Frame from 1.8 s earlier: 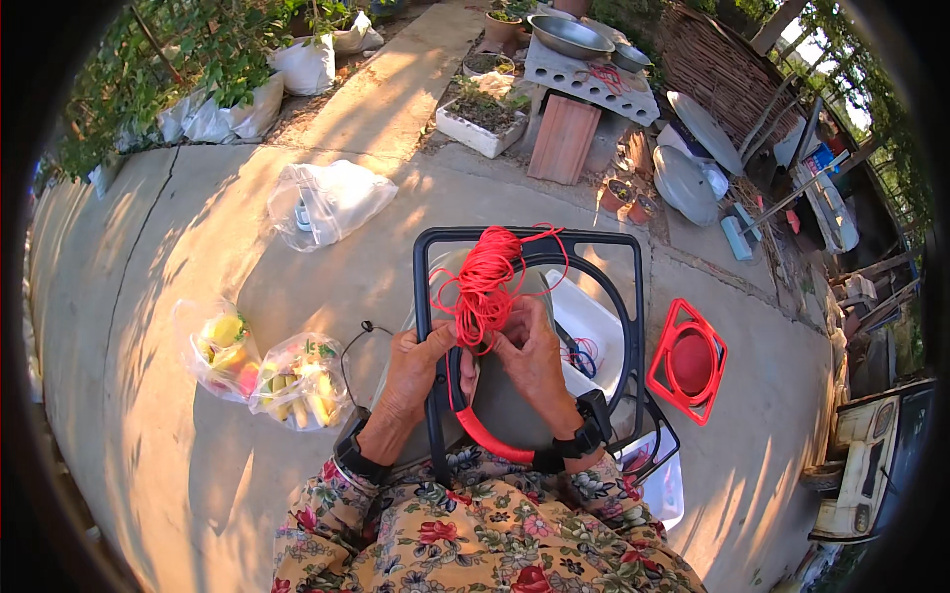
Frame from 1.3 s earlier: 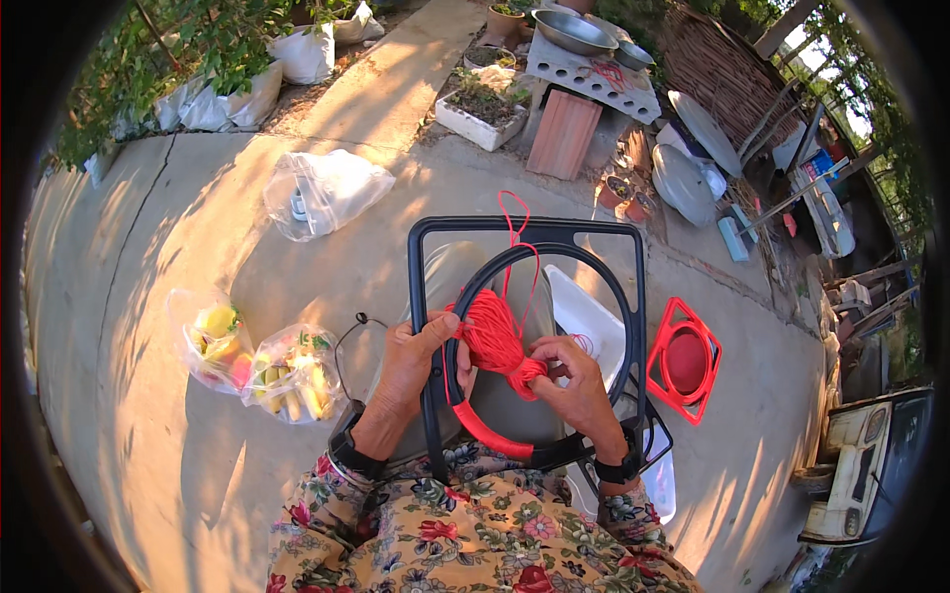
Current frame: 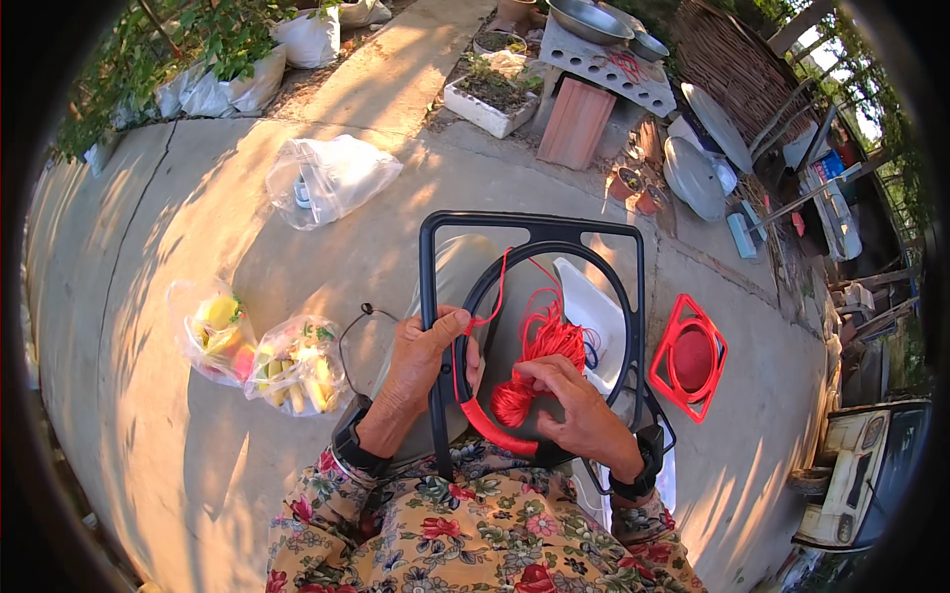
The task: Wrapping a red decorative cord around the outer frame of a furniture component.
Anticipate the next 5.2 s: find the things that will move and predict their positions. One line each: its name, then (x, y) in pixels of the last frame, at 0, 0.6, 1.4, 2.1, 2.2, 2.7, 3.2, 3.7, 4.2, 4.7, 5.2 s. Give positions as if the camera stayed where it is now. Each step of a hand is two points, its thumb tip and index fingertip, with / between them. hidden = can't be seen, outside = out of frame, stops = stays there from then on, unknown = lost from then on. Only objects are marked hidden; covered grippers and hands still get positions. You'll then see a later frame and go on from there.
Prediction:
bundle of red cord: (540, 360) (540, 357) (702, 451) (690, 464) (690, 461) (673, 449) (492, 348) (485, 342) (477, 329) (500, 322) (520, 324)
left hand: (465, 312)/(477, 321) (470, 310)/(481, 319) (466, 307)/(474, 319) (475, 304)/(481, 321) (471, 309)/(476, 322) (463, 314)/(475, 332) (453, 308)/(459, 319) (436, 304)/(448, 304) (426, 287)/(427, 284) (463, 290)/(457, 298) (458, 302)/(451, 307)
right hand: (541, 412)/(524, 368) (542, 396)/(525, 361) (720, 454)/(689, 446) (700, 457)/(679, 461) (698, 456)/(679, 458) (671, 440)/(661, 441) (481, 318)/(476, 309) (475, 315)/(470, 306) (479, 311)/(472, 302) (499, 323)/(497, 329) (507, 334)/(501, 338)

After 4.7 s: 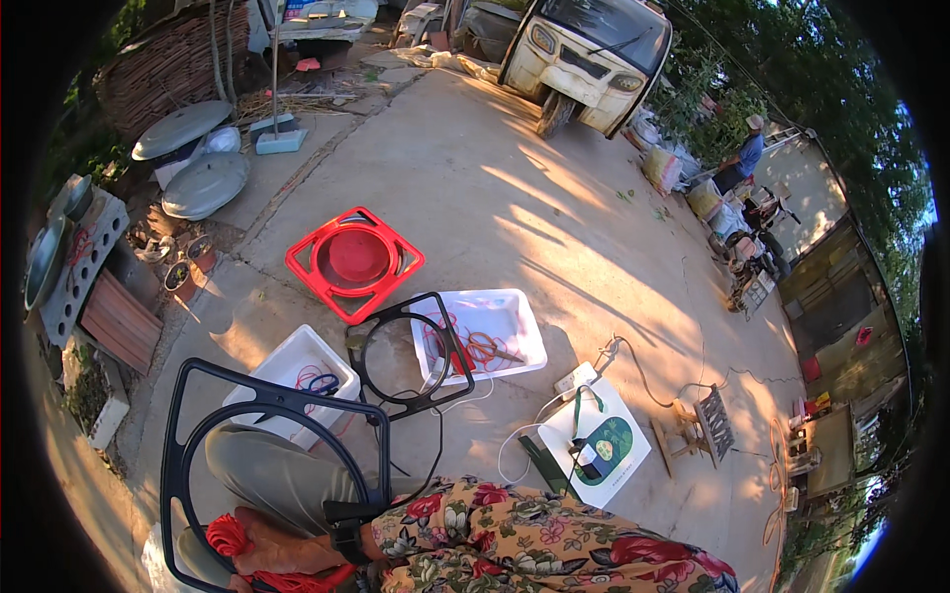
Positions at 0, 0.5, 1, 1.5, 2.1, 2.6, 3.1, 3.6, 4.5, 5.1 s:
black plastic frame with round opening: (278, 489) (280, 491) (283, 476) (291, 465) (286, 459) (277, 442) (280, 437) (288, 419) (292, 430) (297, 421)
bundle of red cord: (252, 557) (248, 552) (245, 531) (252, 519) (243, 515) (237, 513) (245, 505) (246, 484) (249, 499) (251, 480)
left hand: (235, 573)/(244, 570) (246, 574)/(254, 572) (246, 560)/(252, 559) (244, 550)/(249, 551) (244, 545)/(247, 544) (235, 549)/(236, 547) (231, 546)/(232, 547) (228, 526)/(226, 528) (239, 549)/(232, 546) (232, 537)/(223, 535)
right hand: (251, 563)/(260, 556) (256, 571)/(263, 565) (259, 564)/(266, 561) (262, 554)/(264, 553) (254, 552)/(257, 548) (249, 558)/(248, 552) (253, 548)/(249, 538) (249, 532)/(256, 530) (254, 550)/(263, 551) (260, 539)/(262, 535)

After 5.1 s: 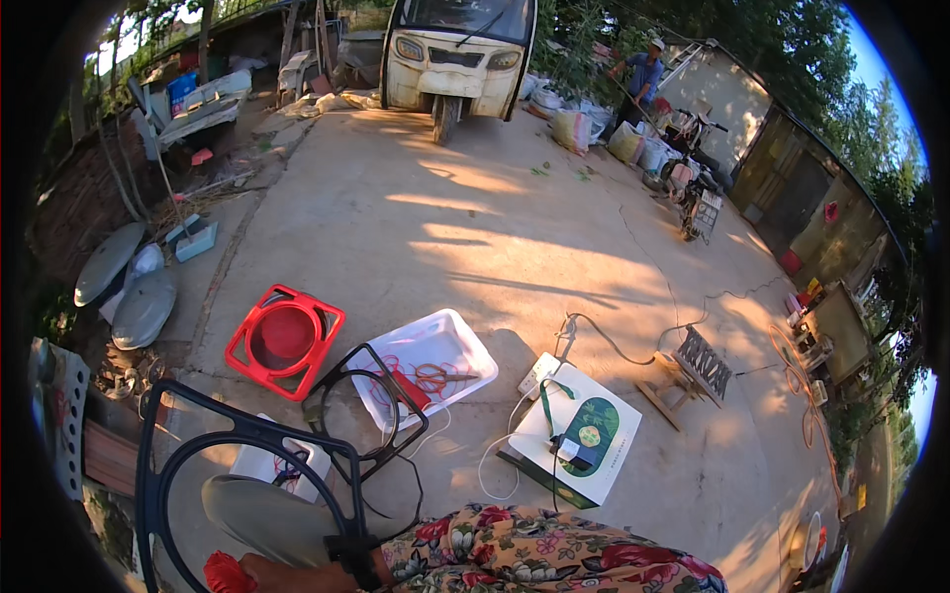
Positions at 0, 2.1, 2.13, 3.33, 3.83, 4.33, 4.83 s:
black plastic frame with round opening: (249, 516) (250, 529) (250, 530) (247, 543) (227, 572) (225, 579) (217, 587)
bundle of red cord: (226, 574) (257, 517) (256, 518) (229, 514) (241, 589) outside (233, 577)
right hand: outside (246, 527)/(248, 510) (248, 528)/(249, 512) (208, 526)/(210, 515) outside outside outside/(217, 571)

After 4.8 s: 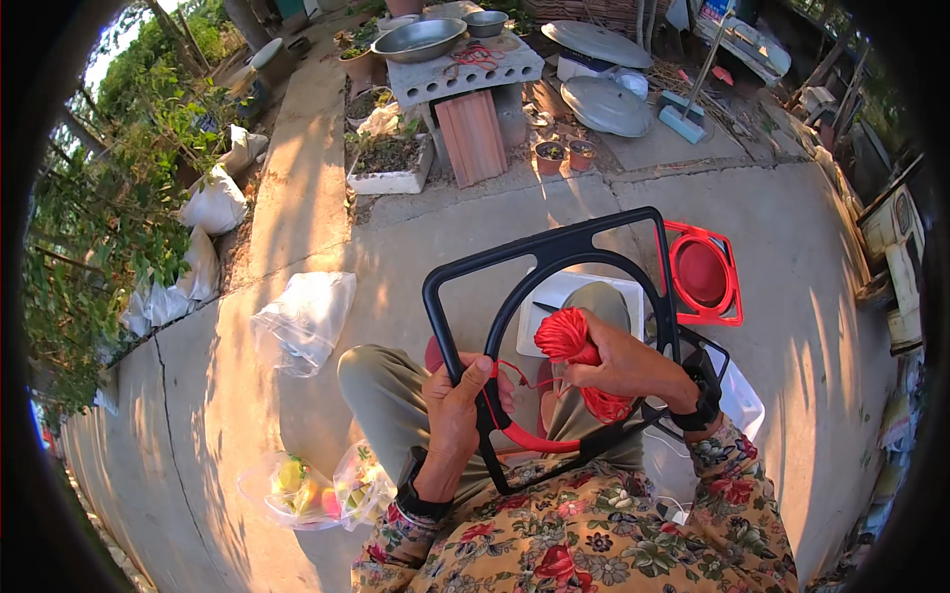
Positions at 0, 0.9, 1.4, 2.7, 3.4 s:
black plastic frame with round opening: (557, 344) (617, 357) (621, 371) (616, 348) (461, 288)
bundle of red cord: (580, 360) (585, 293) (565, 340) (603, 316) (360, 312)
left hand: (485, 357)/(489, 366) (561, 342)/(562, 351) (567, 350)/(568, 358) (555, 321)/(546, 302) (346, 328)/(359, 312)
right hand: (566, 371)/(566, 335) (572, 305)/(579, 286) (565, 339)/(564, 298) (599, 320)/(605, 290) (623, 514)/(613, 503)

